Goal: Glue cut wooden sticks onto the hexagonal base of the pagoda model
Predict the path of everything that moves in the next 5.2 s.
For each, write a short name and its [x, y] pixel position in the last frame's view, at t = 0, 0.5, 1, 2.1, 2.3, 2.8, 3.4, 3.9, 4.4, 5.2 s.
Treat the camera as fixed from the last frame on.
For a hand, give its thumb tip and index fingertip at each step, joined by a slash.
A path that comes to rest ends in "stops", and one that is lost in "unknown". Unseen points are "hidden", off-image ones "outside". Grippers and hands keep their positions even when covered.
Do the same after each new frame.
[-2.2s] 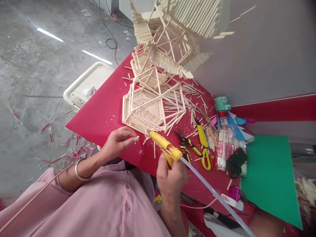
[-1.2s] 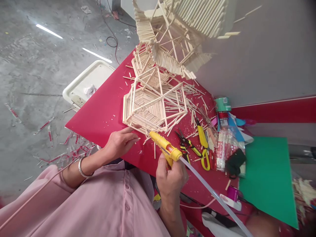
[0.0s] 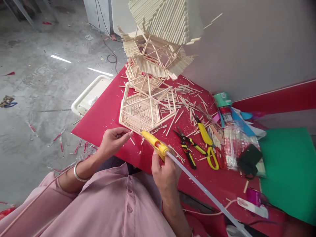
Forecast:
yellow hot glue gun: [156, 144] [157, 143] [157, 143] [168, 151] [169, 152] [168, 151] [167, 151] [168, 151] [168, 154] [168, 154]
short wooden stick piece: [131, 133] [136, 131] [134, 132] [138, 141] [138, 142] [138, 141] [138, 141] [139, 140] stops
left hand: [133, 133]/[131, 137] [140, 131]/[134, 132] [138, 133]/[128, 131] [140, 142]/[140, 142] [138, 142]/[139, 142] [136, 140]/[140, 141] [135, 141]/[139, 141] [142, 141]/[137, 141] [142, 138]/[130, 146] [142, 139]/[129, 147]
right hand: [157, 151]/[157, 146] [155, 147]/[160, 140] [157, 147]/[159, 146] [162, 152]/[172, 147] [164, 154]/[173, 149] [166, 154]/[172, 152] [164, 154]/[170, 152] [166, 153]/[171, 149] stops

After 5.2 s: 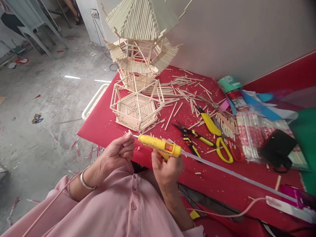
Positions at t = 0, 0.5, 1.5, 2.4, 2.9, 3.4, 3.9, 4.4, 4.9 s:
yellow hot glue gun: [161, 145] [175, 149] [177, 154] stops
short wooden stick piece: [130, 133] [129, 137] [134, 141] [135, 126] [135, 125] [131, 129] stops
left hand: [132, 133]/[123, 141] [135, 140]/[127, 144] [136, 141]/[133, 141] [135, 126]/[131, 130] [136, 123]/[129, 126] [130, 126]/[129, 133] [129, 126]/[121, 137] [129, 125]/[121, 136] [132, 125]/[125, 132]
right hand: [158, 147]/[164, 140] [167, 151]/[174, 152] [137, 145]/[134, 142] [146, 149]/[140, 148] [142, 139]/[137, 130] [141, 133]/[137, 126] [137, 133]/[134, 127] stops

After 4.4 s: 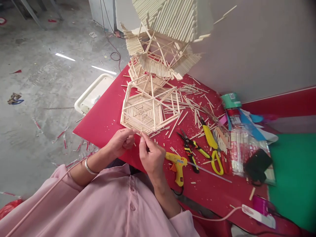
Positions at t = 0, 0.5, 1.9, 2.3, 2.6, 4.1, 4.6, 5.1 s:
short wooden stick piece: [138, 133] [139, 133] [142, 133] [142, 134] [141, 133] [143, 134] [136, 142] [134, 148]
left hand: [137, 130]/[127, 141] [141, 131]/[131, 137] [142, 132]/[135, 135] [142, 131]/[136, 135] [141, 131]/[134, 136] [140, 129]/[130, 140] [137, 140]/[130, 147] [137, 147]/[131, 151]
right hand: [143, 139]/[141, 131] [143, 140]/[140, 132] [144, 140]/[143, 132] [144, 140]/[143, 133] [144, 139]/[143, 134] [147, 141]/[145, 133] [144, 149]/[142, 142] [136, 157]/[134, 148]

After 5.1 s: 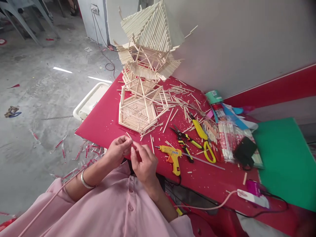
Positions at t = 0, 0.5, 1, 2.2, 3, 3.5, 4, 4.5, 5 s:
short wooden stick piece: [132, 142] [136, 141] [132, 139] [135, 147] [132, 143] [136, 145] [138, 147] [134, 141] [139, 142]
left hand: [134, 139]/[130, 145] [129, 134]/[135, 139] [133, 134]/[129, 148] [135, 141]/[132, 150] [129, 140]/[128, 145] [134, 143]/[132, 146] [137, 147]/[137, 149] [135, 141]/[135, 144] [138, 143]/[140, 144]
right hand: [134, 149]/[133, 142] [130, 149]/[128, 148] [139, 145]/[134, 141] [137, 149]/[137, 150] [136, 146]/[132, 144] [139, 147]/[136, 148] [141, 147]/[138, 148] [141, 144]/[139, 147] [141, 147]/[138, 140]

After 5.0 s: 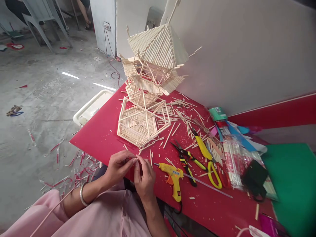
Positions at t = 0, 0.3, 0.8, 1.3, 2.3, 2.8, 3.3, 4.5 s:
short wooden stick piece: [136, 157] [137, 157] [136, 160] [139, 162] [124, 143] [122, 140] [123, 139] [122, 135]
left hand: [136, 159]/[137, 160] [135, 159]/[137, 160] [138, 162]/[137, 158] [141, 162]/[137, 161] [124, 142]/[121, 147] [122, 137]/[120, 145] [121, 140]/[122, 144] [121, 139]/[126, 139]
right hand: [138, 163]/[136, 155] [138, 163]/[136, 154] [141, 162]/[137, 159] [174, 174]/[173, 166] [133, 159]/[130, 154] [125, 143]/[124, 138] [128, 142]/[123, 136] [128, 144]/[122, 132]

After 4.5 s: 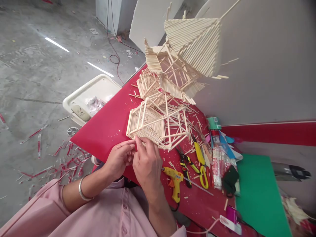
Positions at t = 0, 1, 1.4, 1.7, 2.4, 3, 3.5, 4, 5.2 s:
short wooden stick piece: [135, 139] [144, 158] [165, 175] [175, 176] [171, 174] [156, 171] [154, 177] [183, 179] [196, 174]
scissors with yellow and red handles: [205, 169] [205, 169] [205, 169] [207, 169] [235, 184] [154, 184] [149, 189] [166, 190] [177, 190]
left hand: [136, 144]/[138, 142] [147, 168]/[142, 158] [169, 182]/[164, 176] [180, 181]/[168, 177] [175, 179]/[165, 174] [163, 178]/[154, 172] [159, 182]/[152, 177] [189, 185]/[180, 180] [207, 184]/[189, 179]
right hand: [142, 149]/[135, 135] [150, 173]/[143, 155] [168, 193]/[167, 174] [210, 176]/[216, 169] [225, 184]/[239, 180] [153, 190]/[158, 175] [150, 192]/[148, 181] [168, 193]/[168, 178] [181, 197]/[182, 179]

